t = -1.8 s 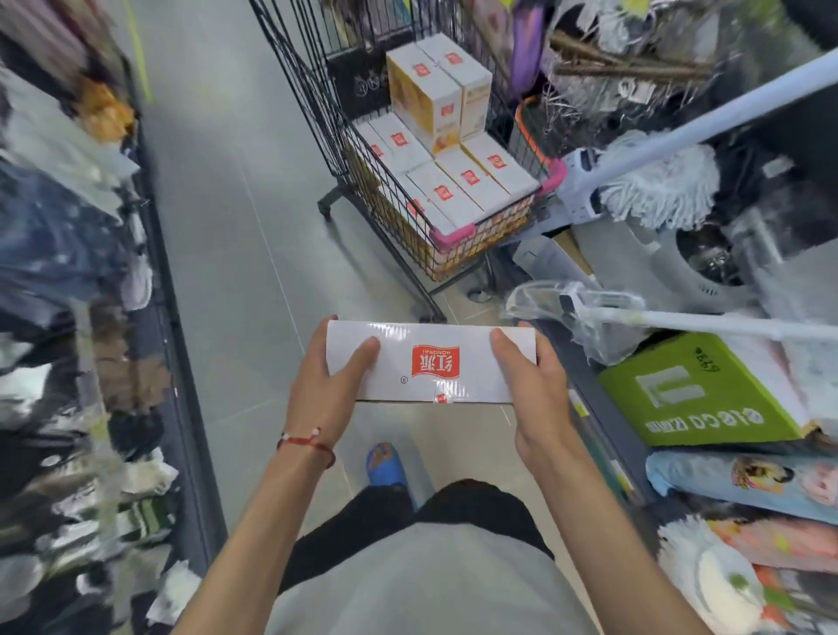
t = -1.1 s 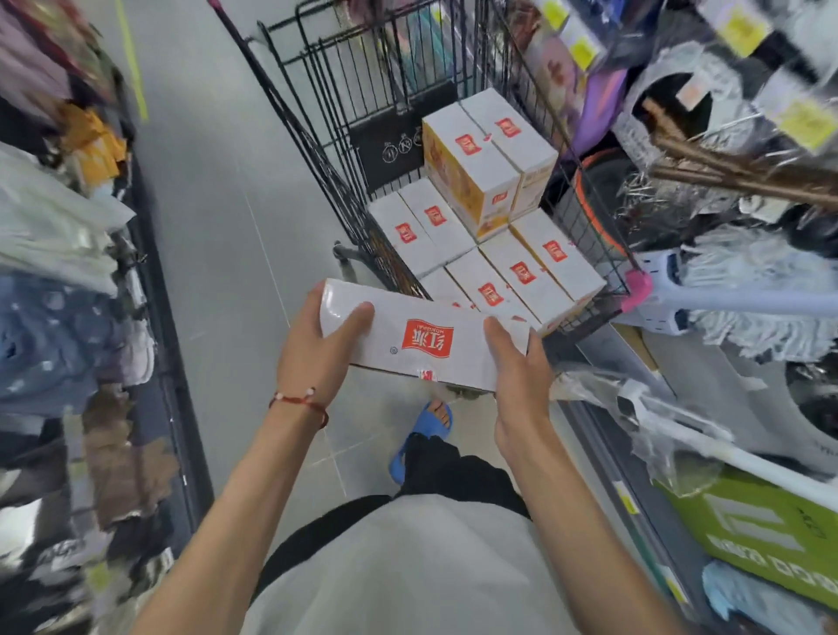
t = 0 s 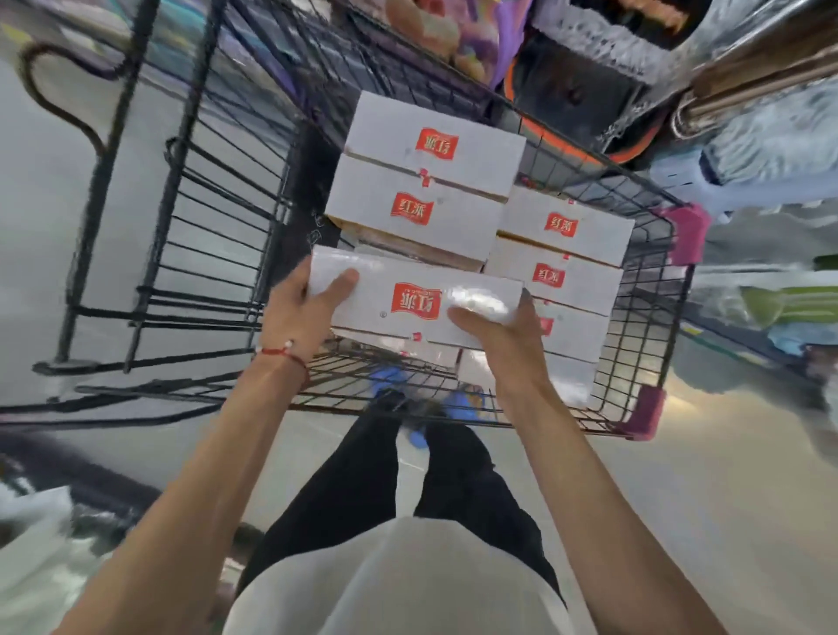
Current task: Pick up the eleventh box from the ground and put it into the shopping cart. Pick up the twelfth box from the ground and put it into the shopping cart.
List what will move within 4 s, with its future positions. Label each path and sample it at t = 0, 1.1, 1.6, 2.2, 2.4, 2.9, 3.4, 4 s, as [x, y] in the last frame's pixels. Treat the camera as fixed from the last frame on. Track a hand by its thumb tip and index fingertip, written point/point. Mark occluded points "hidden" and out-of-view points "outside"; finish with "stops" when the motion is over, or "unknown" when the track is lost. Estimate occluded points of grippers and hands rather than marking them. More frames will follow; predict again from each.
white and orange snack box: [415, 301] [404, 270] [410, 269] [410, 269] hidden hidden hidden hidden
left hand: [351, 273]/[345, 263] [352, 294]/[339, 258] [565, 411]/[578, 383] outside outside outside outside outside
right hand: [445, 309]/[493, 277] [500, 326]/[511, 311] [658, 490]/[667, 466] outside outside outside outside outside

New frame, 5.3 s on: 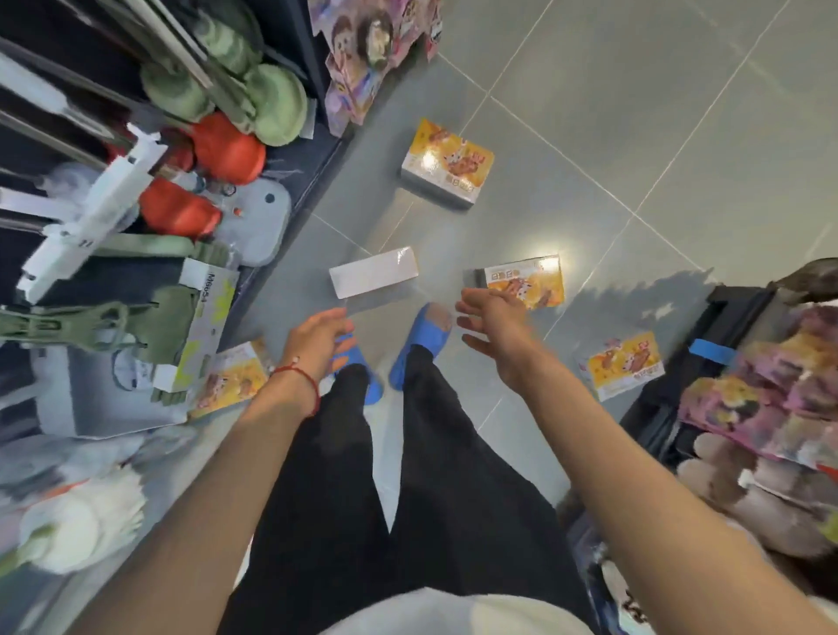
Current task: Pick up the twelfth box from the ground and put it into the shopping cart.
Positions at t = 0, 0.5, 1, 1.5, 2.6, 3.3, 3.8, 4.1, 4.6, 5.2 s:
white and orange snack box: [373, 274] [373, 274] [376, 274] [375, 280] [334, 353] outside outside outside outside outside
left hand: [349, 324]/[351, 312] [335, 297]/[335, 303] [333, 266]/[336, 275] [338, 269]/[347, 273] [234, 424]/[253, 396] outside outside outside outside outside
right hand: [465, 298]/[460, 299] [433, 274]/[429, 277] [408, 248]/[416, 259] [402, 247]/[402, 259] [422, 351]/[397, 312] outside/[206, 626] outside outside outside outside

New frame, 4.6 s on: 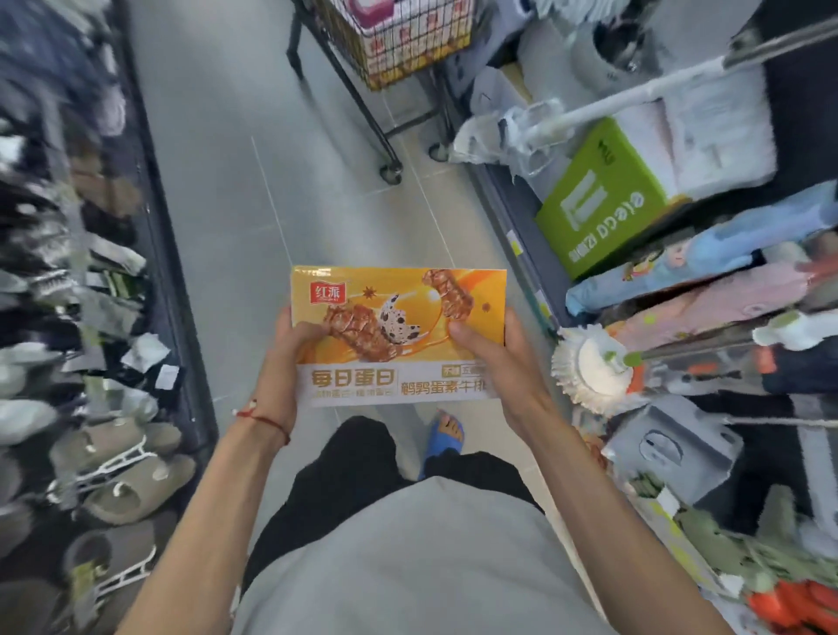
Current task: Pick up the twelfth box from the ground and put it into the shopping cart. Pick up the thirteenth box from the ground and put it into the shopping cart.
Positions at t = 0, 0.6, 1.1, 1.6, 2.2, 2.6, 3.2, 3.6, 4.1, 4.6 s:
white and orange snack box: [399, 334] [247, 106] outside outside outside outside outside stops
left hand: [329, 329]/[329, 307] [154, 47]/[190, 84] outside outside outside outside outside outside outside outside
right hand: [452, 328]/[466, 302] [288, 78]/[301, 90] outside outside outside outside outside outside outside outside

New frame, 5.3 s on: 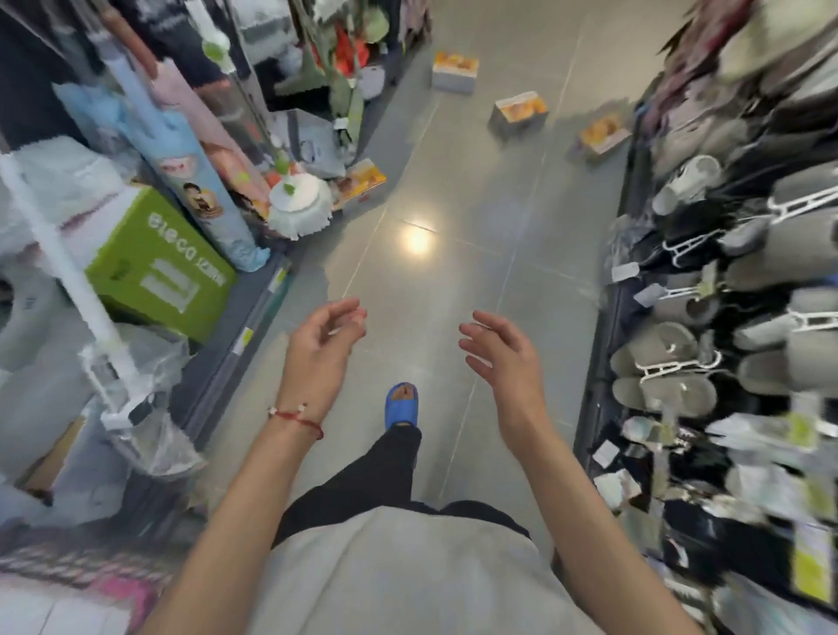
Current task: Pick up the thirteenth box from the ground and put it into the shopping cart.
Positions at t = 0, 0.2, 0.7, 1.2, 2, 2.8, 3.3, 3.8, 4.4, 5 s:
white and orange snack box: [520, 114] [520, 114] [520, 114] [520, 114] [520, 114] [520, 114] [520, 114] [515, 114] [526, 84] outside
left hand: [362, 321]/[364, 304] [411, 221]/[419, 208] [514, 66]/[524, 54] outside outside outside [513, 78]/[513, 85] [510, 106]/[501, 114] [521, 73]/[512, 79] outside
right hand: [473, 334]/[470, 318] [508, 246]/[507, 234] [588, 88]/[589, 83] outside outside outside [552, 76]/[550, 81] [535, 96]/[537, 106] [543, 72]/[543, 79] outside

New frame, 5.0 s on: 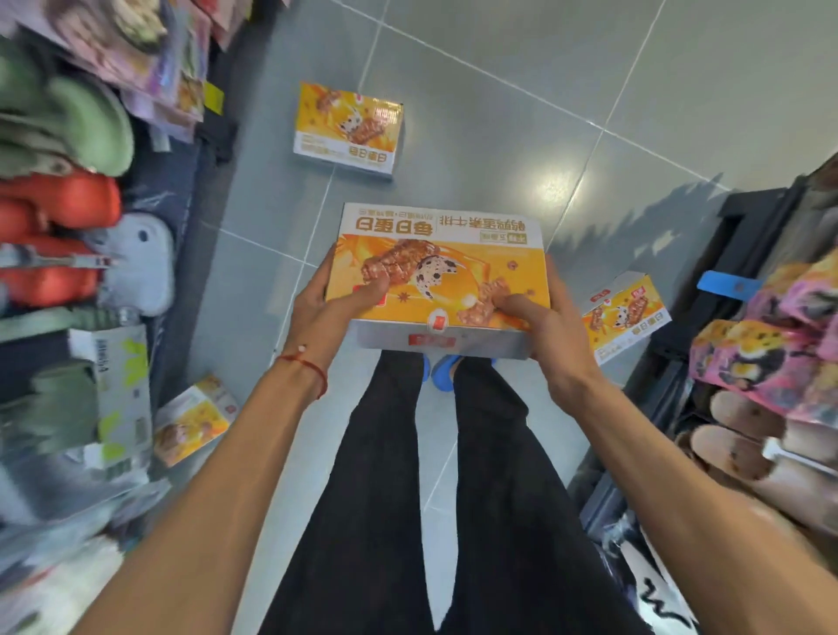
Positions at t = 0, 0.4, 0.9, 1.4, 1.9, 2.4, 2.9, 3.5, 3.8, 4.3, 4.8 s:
white and orange snack box: [439, 278] [372, 311] [408, 589] outside outside outside outside outside outside outside outside
left hand: [385, 275]/[360, 245] [292, 369]/[226, 272] outside outside outside outside outside outside outside outside outside
right hand: [499, 295]/[510, 257] [486, 347]/[531, 248] [551, 632]/[584, 430] outside outside outside outside outside outside outside outside

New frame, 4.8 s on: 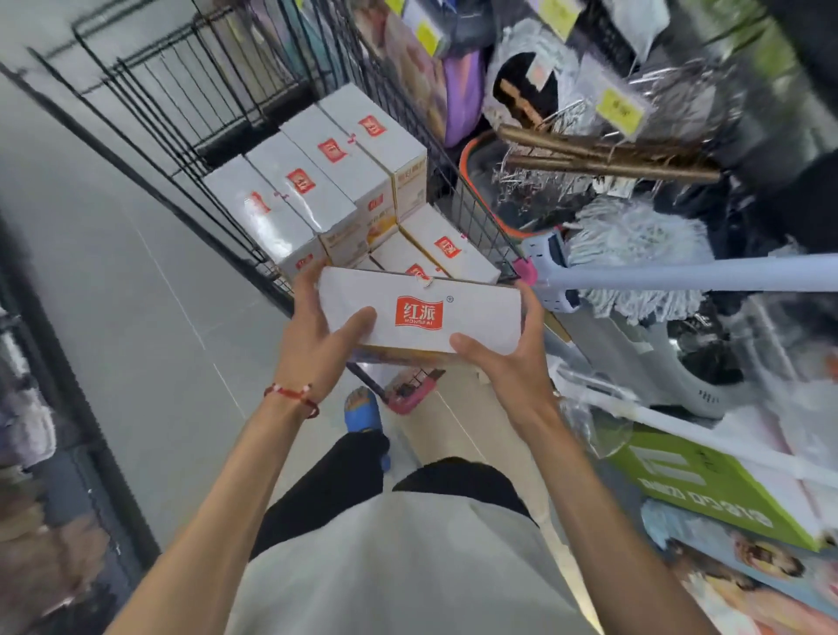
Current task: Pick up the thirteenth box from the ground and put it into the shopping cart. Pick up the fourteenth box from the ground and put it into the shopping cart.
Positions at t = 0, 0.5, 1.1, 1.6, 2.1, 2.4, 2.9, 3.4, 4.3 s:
white and orange snack box: [420, 316] [442, 261] [459, 237] [463, 224] [457, 215] [455, 213] [450, 214] [450, 214] hidden
left hand: [375, 313]/[332, 266] [407, 232]/[392, 184] [438, 200]/[433, 157] [437, 208]/[449, 166] [403, 192]/[403, 154] [399, 196]/[404, 158] [385, 212]/[404, 190] [394, 349]/[427, 335] outside
right hand: [455, 341]/[512, 282] [452, 296]/[527, 255] [454, 266]/[524, 254] [456, 251]/[516, 250] [456, 238]/[507, 238] [455, 237]/[504, 234] [451, 267]/[471, 276] [418, 467]/[448, 464] outside

